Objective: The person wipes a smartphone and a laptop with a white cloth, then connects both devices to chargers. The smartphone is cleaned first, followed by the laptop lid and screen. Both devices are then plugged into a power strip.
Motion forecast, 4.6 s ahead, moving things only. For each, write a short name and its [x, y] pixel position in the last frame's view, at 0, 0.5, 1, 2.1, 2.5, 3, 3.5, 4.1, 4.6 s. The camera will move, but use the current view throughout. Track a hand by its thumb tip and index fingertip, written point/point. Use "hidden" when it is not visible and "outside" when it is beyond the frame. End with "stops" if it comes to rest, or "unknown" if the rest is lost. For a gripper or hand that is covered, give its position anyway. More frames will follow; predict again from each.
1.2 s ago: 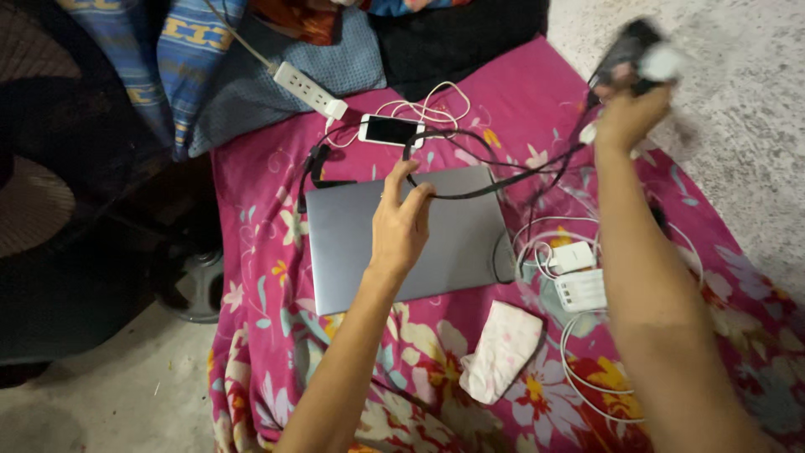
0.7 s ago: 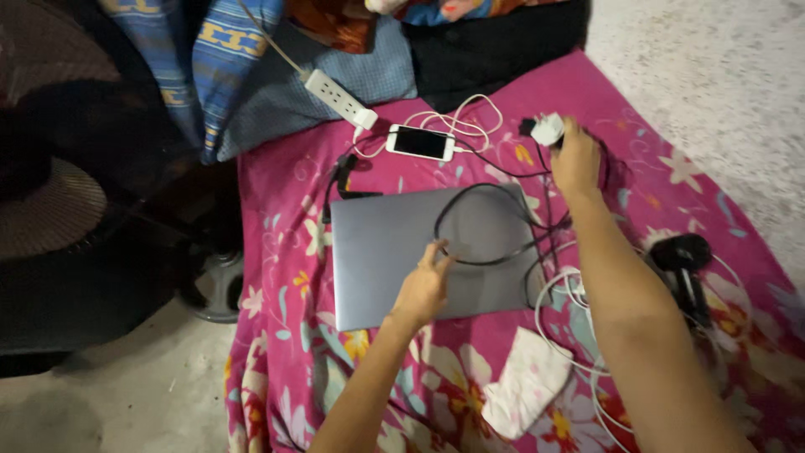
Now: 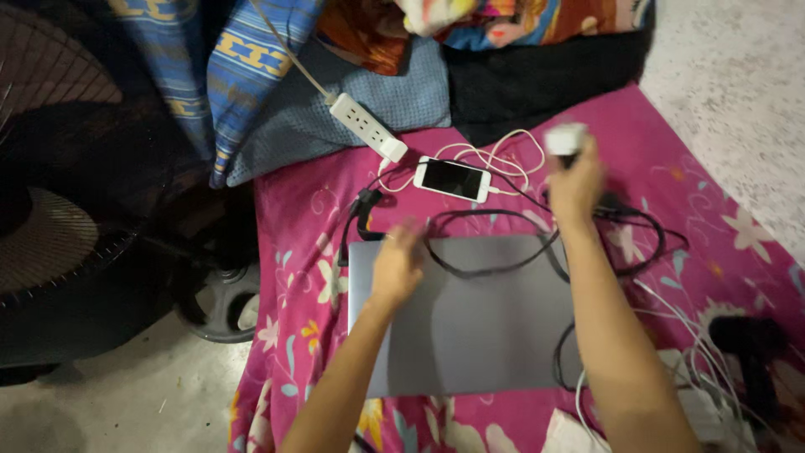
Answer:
black laptop charger with white plug adapter: [569, 147] [425, 152] [378, 123] [356, 104] [355, 108] [358, 111] [364, 112] [382, 202] [380, 179]
white power strip: [367, 127] [367, 127] [367, 127] [367, 127] [356, 122] [356, 120] [355, 116] [385, 217] [379, 198]
left hand: [415, 255]/[421, 226] [383, 227]/[370, 205] [383, 233]/[373, 206] [354, 171]/[347, 158] [360, 164]/[344, 139] [358, 165]/[344, 136] [335, 150]/[340, 139] [328, 191]/[373, 178] [377, 174]/[366, 150]
right hand: [548, 160]/[572, 143] [429, 168]/[432, 149] [395, 138]/[401, 124] [360, 104]/[361, 95] [352, 84]/[350, 80] [347, 89]/[344, 79] [362, 115]/[363, 108] [396, 209]/[397, 197] [397, 182]/[396, 170]

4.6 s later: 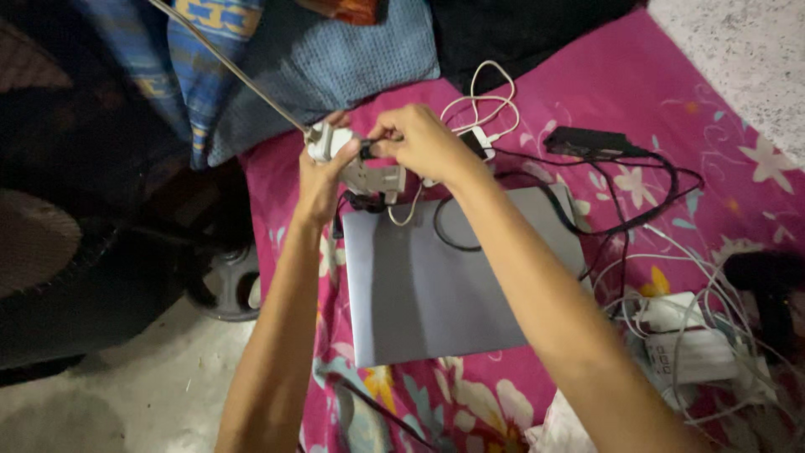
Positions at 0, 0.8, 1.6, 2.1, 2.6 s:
black laptop charger with white plug adapter: [353, 147] [318, 128] [337, 109] stops
white power strip: [358, 170] [326, 149] [314, 137] stops
gray laptop: [465, 274] [474, 275] [471, 268] [559, 239] [627, 240]
left hand: [353, 142]/[340, 115] [310, 127]/[307, 131] [341, 243]/[374, 230] [515, 242]/[493, 157] [616, 244]/[615, 147]
right hand: [376, 149]/[373, 135] [338, 352]/[354, 334] [346, 393]/[370, 382] outside outside

